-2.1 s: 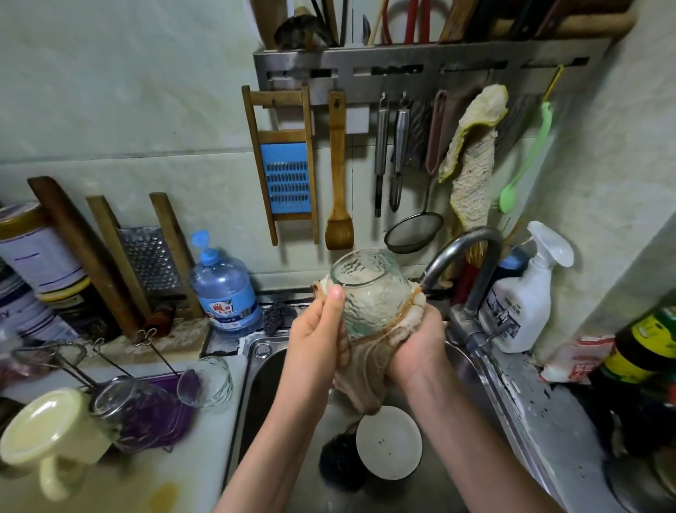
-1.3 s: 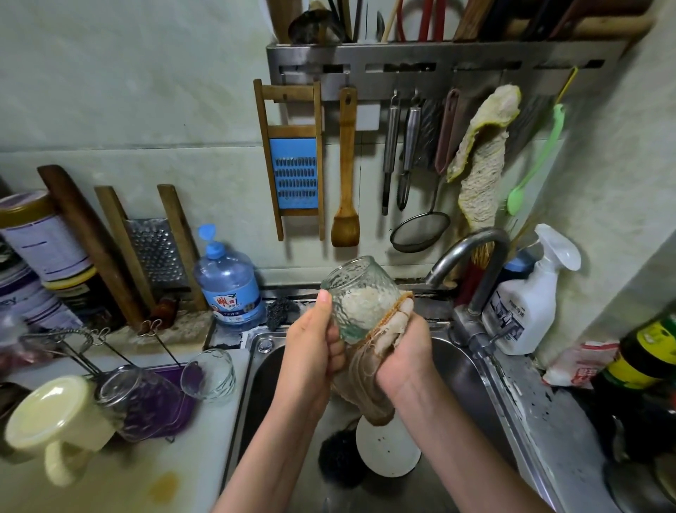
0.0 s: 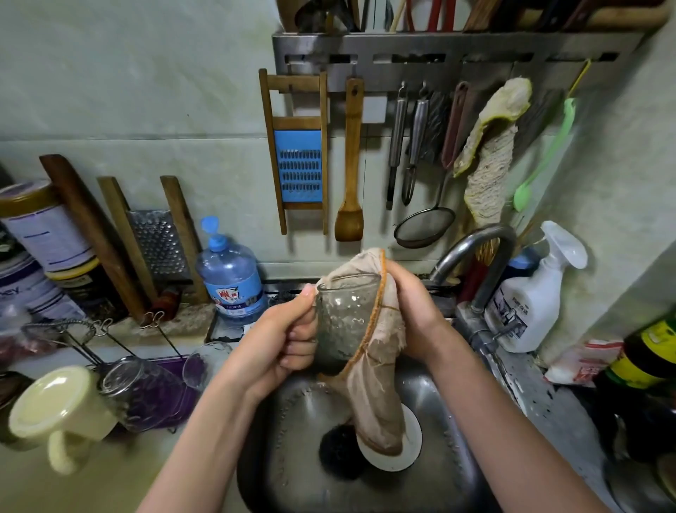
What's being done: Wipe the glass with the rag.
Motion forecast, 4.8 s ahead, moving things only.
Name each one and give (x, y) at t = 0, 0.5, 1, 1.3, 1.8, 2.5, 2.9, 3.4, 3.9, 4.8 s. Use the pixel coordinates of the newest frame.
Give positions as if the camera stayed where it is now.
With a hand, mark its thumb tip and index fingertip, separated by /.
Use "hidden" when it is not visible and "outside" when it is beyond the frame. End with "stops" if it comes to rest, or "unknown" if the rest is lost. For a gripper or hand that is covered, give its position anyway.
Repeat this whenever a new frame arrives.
clear textured glass mug: (345, 317) (343, 305) (368, 305) (365, 301) (355, 303) (346, 310) (341, 314) (336, 315) (351, 314) (347, 325)
beige rag with orange trim: (377, 354) (371, 353) (386, 361) (381, 362) (380, 349) (333, 302) (380, 350) (378, 346) (380, 360) (390, 344)
left hand: (315, 288)/(294, 324) (308, 277)/(294, 311) (310, 277)/(298, 276) (385, 311)/(345, 275) (387, 304)/(359, 285) (355, 308)/(355, 297) (374, 295)/(361, 286) (354, 292)/(359, 286) (361, 294)/(358, 276) (377, 331)/(354, 297)
right hand: (370, 254)/(337, 278) (362, 279)/(351, 265) (406, 269)/(362, 280) (414, 269)/(369, 282) (421, 260)/(382, 285) (337, 309)/(331, 262) (381, 246)/(347, 265) (358, 272)/(345, 250) (367, 261)/(337, 280) (391, 248)/(387, 289)

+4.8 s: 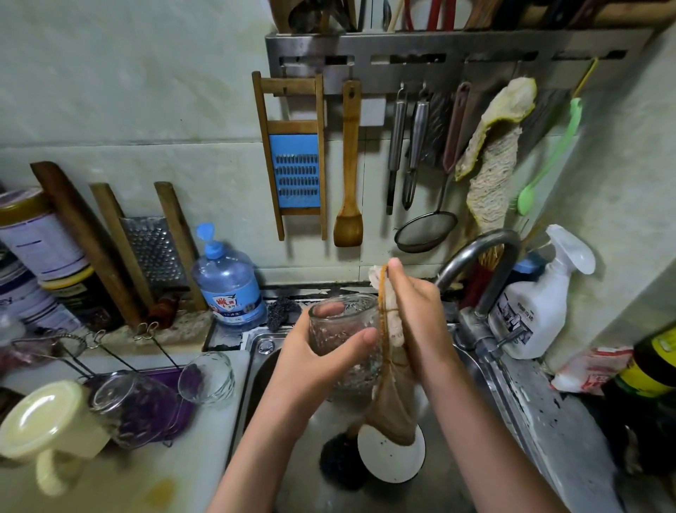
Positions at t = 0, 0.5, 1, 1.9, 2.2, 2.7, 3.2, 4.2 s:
clear textured glass mug: (345, 341) (317, 298) (327, 296) (338, 266) (358, 281) (338, 283) (339, 308) (314, 306)
beige rag with orange trim: (391, 360) (349, 315) (362, 281) (363, 375) (360, 376) (363, 373) (375, 291) (338, 317)
left hand: (376, 349)/(352, 310) (332, 280)/(347, 280) (352, 276)/(361, 278) (363, 267)/(325, 235) (368, 271)/(344, 251) (367, 285)/(324, 245) (380, 337)/(343, 266) (363, 330)/(323, 271)
right hand: (391, 258)/(387, 301) (362, 282)/(345, 253) (380, 269)/(353, 244) (384, 273)/(338, 268) (384, 279)/(355, 260) (386, 282)/(341, 288) (385, 266)/(349, 271) (352, 303)/(340, 268)

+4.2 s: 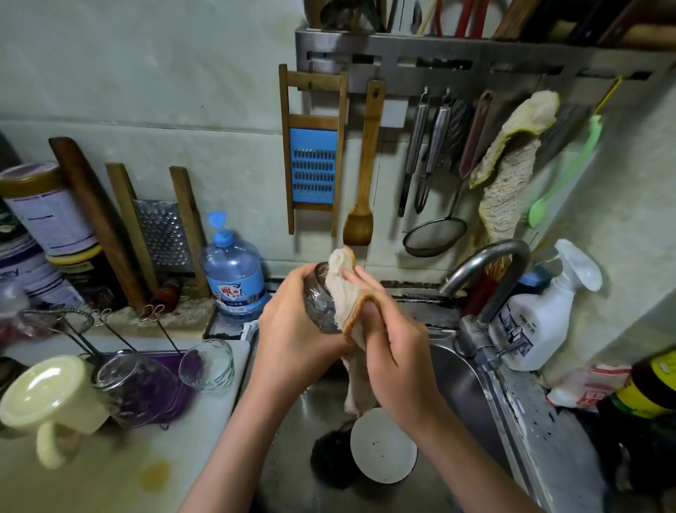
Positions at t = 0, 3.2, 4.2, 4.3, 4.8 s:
clear textured glass mug: (327, 299) (324, 301) (312, 292) (310, 295) (312, 311)
beige rag with orange trim: (351, 312) (357, 377) (359, 352) (378, 336) (344, 328)
left hand: (375, 326)/(338, 266) (342, 302)/(316, 262) (285, 266)/(315, 270) (273, 277)/(334, 275) (287, 282)/(326, 289)
right hand: (366, 299)/(356, 263) (408, 294)/(341, 302) (370, 300)/(358, 306) (395, 288)/(379, 297) (333, 346)/(309, 322)

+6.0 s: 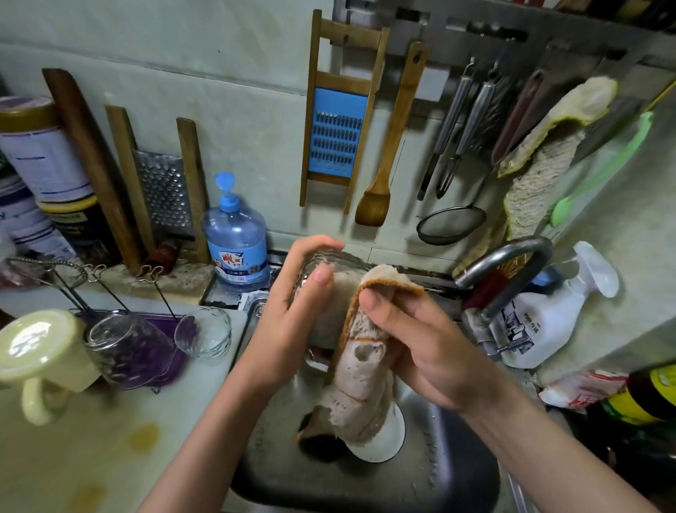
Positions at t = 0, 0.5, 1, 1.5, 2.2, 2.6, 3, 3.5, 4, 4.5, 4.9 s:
clear textured glass mug: (334, 301) (328, 326) (326, 299) (325, 313) (338, 330) (350, 320) (344, 338) (349, 311) (330, 293) (343, 298) (329, 318)
beige rag with orange trim: (361, 354) (352, 341) (354, 354) (365, 335) (380, 358) (400, 343) (372, 380) (375, 336) (364, 312) (377, 358) (365, 339)
left hand: (341, 260)/(349, 249) (327, 270)/(361, 315) (312, 252)/(333, 248) (318, 251)/(355, 308) (343, 277)/(387, 323) (334, 263)/(370, 286) (347, 287)/(356, 280) (354, 250)/(382, 281) (319, 242)/(337, 228) (326, 249)/(353, 246) (333, 269)/(357, 320)
right hand: (363, 295)/(326, 291) (340, 368)/(349, 355) (353, 291)/(315, 282) (319, 377)/(314, 344) (351, 420)/(347, 351) (389, 364)/(356, 363) (366, 351)/(315, 335) (345, 408)/(318, 296) (331, 335)/(285, 310) (402, 241)/(315, 266) (330, 386)/(330, 329)

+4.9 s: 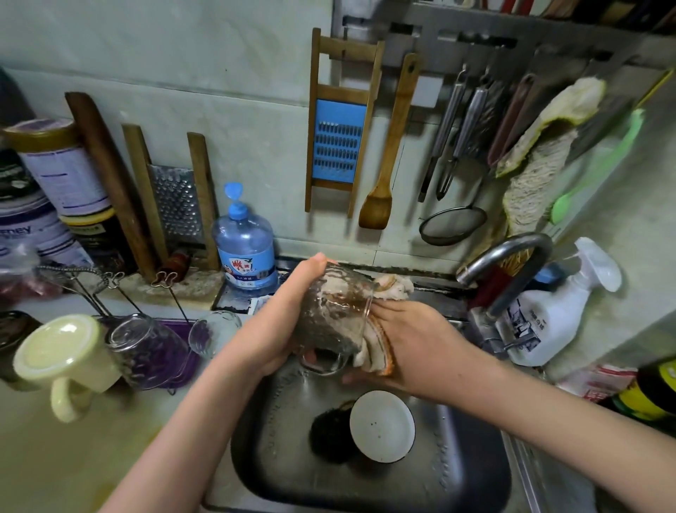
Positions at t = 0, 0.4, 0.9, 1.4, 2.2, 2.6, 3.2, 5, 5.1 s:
clear textured glass mug: (334, 311) (327, 314) (302, 309) (291, 310) (297, 316) (297, 320) (300, 320) hidden (333, 315)
beige rag with orange trim: (370, 333) (367, 375) (399, 316) (390, 354) (395, 429) (390, 419) (369, 340) (347, 372) (350, 351)
left hand: (337, 265)/(360, 312) (314, 270)/(342, 296) (278, 268)/(312, 281) (269, 271)/(302, 284) (274, 280)/(308, 297) (276, 284)/(309, 302) (281, 284)/(319, 304) unknown
right hand: (337, 377)/(337, 326) (365, 333)/(344, 330) (386, 296)/(384, 294) (370, 300)/(388, 331) (373, 372)/(381, 380) (374, 357)/(377, 380) (407, 283)/(366, 298) (339, 333)/(340, 336) (340, 317)/(337, 316)

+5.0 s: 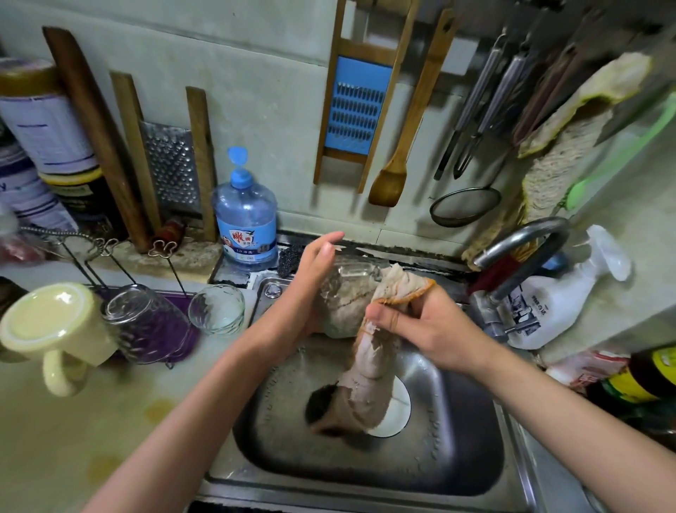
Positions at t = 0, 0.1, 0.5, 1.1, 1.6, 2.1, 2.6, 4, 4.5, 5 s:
clear textured glass mug: hidden (354, 295) (361, 303) (348, 291) (343, 280) (338, 265) (352, 278) (339, 310) (332, 279) (349, 284)
beige rag with orange trim: (370, 354) (376, 333) (371, 352) (344, 342) (365, 320) (368, 299) (351, 333) (359, 333) (349, 315) (393, 297)
right hand: (362, 314)/(363, 317) (368, 297)/(360, 296) (372, 347)/(352, 327) (338, 339)/(325, 308) (348, 321)/(339, 285) (353, 292)/(327, 278) (328, 331)/(327, 306) (359, 366)/(345, 329) (352, 273)/(344, 284) (364, 250)/(362, 253)

